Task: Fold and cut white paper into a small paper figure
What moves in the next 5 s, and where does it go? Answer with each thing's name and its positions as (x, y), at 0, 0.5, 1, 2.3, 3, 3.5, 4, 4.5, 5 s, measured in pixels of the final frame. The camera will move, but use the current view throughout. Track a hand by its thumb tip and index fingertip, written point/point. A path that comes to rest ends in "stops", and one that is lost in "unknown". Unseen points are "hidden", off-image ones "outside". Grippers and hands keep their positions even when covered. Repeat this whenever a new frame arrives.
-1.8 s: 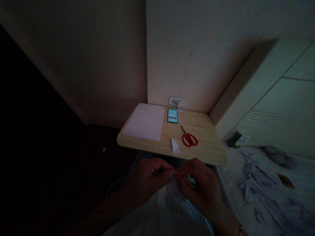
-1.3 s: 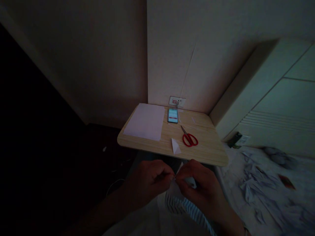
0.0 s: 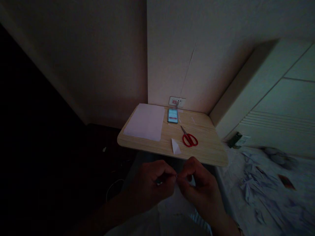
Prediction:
white paper sheet with origami creases: (177, 195) (175, 192) (168, 186) (174, 185) (178, 194) (182, 197) (184, 190) (183, 190) (185, 186)
left hand: (172, 178)/(177, 182) (172, 171)/(174, 177) (172, 161)/(172, 167) (175, 165)/(175, 168) (178, 170)/(178, 175) (179, 178)/(182, 182) (177, 175)/(178, 177) (179, 178)/(185, 177) (180, 180)/(185, 181)
right hand: (179, 177)/(181, 182) (178, 176)/(180, 179) (177, 169)/(178, 178) (181, 176)/(180, 165) (185, 175)/(184, 182) (187, 180)/(185, 182) (191, 177)/(189, 177) (186, 179)/(185, 180) (185, 182)/(185, 181)

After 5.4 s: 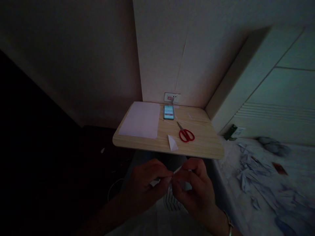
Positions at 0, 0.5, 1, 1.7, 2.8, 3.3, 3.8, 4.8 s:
white paper sheet with origami creases: (175, 180) (166, 188) (165, 184) (177, 213) (175, 209) (168, 159) (169, 146) (167, 145)
left hand: (167, 178)/(172, 179) (169, 166)/(168, 169) (162, 152)/(164, 154) (169, 182)/(168, 187) (170, 186)/(171, 187) (170, 141)/(168, 142) (171, 132)/(169, 133) (171, 133)/(170, 134)
right hand: (175, 180)/(174, 180) (170, 169)/(172, 172) (170, 172)/(170, 165) (184, 185)/(175, 185) (176, 188)/(174, 185) (172, 145)/(174, 149) (173, 137)/(176, 140) (171, 134)/(172, 138)

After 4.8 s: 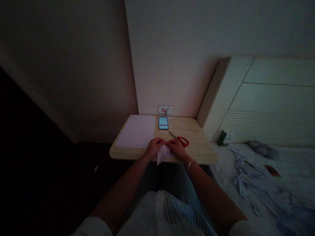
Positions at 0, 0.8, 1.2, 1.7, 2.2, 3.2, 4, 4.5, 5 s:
left hand: (166, 141)/(165, 142) (162, 139)/(162, 141) (163, 143)/(161, 145) (162, 142)/(161, 148) (162, 143)/(160, 146) (161, 142)/(160, 145) (162, 143)/(159, 141) (164, 145)/(161, 142) (164, 147)/(161, 144)
right hand: (166, 143)/(167, 147) (168, 145)/(170, 148) (169, 144)/(170, 147) (167, 141)/(167, 143) (166, 142)/(166, 145) (166, 149)/(163, 145) (168, 149)/(164, 145) (165, 148)/(164, 149) (165, 145)/(166, 147)

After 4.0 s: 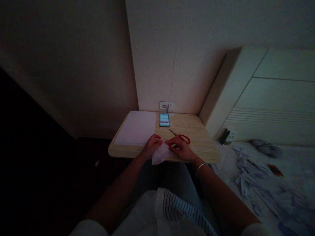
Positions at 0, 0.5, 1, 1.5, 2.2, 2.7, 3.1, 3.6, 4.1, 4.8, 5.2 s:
left hand: (163, 141)/(160, 139) (165, 144)/(162, 140) (166, 146)/(163, 142) (166, 146)/(163, 141) (166, 146)/(162, 141) (166, 146)/(164, 141) (165, 141)/(162, 145) (162, 144)/(164, 140) (164, 147)/(166, 142) (166, 144)/(162, 143) (165, 143)/(161, 142)
right hand: (169, 148)/(165, 144) (167, 147)/(166, 147) (167, 144)/(167, 145) (166, 144)/(166, 144) (165, 143)/(165, 145) (167, 143)/(165, 139) (164, 144)/(163, 144) (167, 144)/(168, 146) (168, 144)/(169, 145) (165, 146)/(167, 147) (165, 146)/(167, 148)

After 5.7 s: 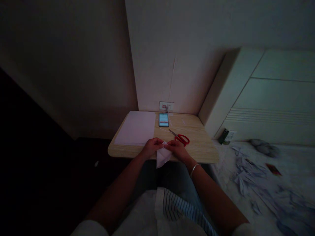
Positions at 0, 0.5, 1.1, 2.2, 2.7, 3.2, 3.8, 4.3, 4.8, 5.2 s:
white paper sheet with origami creases: (163, 155) (164, 157) (163, 158) (164, 159) (165, 150) (167, 142) (162, 136) (162, 138) (163, 142) (163, 143)
left hand: (166, 146)/(163, 144) (166, 145)/(164, 145) (165, 145)/(162, 145) (164, 145)/(162, 146) (158, 139)/(157, 141) (162, 144)/(160, 141) (159, 140)/(153, 135) (158, 138)/(155, 137) (160, 143)/(157, 141) (161, 144)/(158, 142)
right hand: (165, 146)/(166, 147) (165, 146)/(167, 148) (163, 149)/(164, 152) (163, 151)/(166, 154) (167, 147)/(169, 150) (171, 135)/(171, 136) (164, 138)/(166, 137) (164, 140)/(166, 139) stops

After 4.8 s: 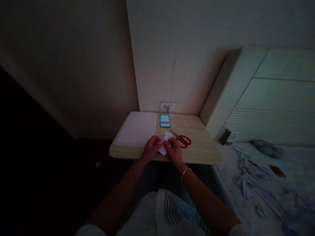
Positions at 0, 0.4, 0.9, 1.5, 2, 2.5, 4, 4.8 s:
white paper sheet with origami creases: (165, 143) (165, 144) (163, 143) (163, 140) (162, 140) (162, 140) (164, 150) (164, 149)
left hand: (162, 144)/(159, 142) (163, 145)/(160, 143) (160, 140)/(159, 137) (160, 141)/(160, 139) (158, 138)/(159, 139) (158, 138)/(159, 140) (163, 142)/(160, 141) (160, 143)/(160, 141)
right hand: (165, 142)/(167, 143) (166, 142)/(167, 142) (167, 142)/(169, 140) (162, 145)/(162, 141) (163, 147)/(159, 143) (163, 146)/(159, 144) (165, 145)/(161, 141) (167, 146)/(167, 143)

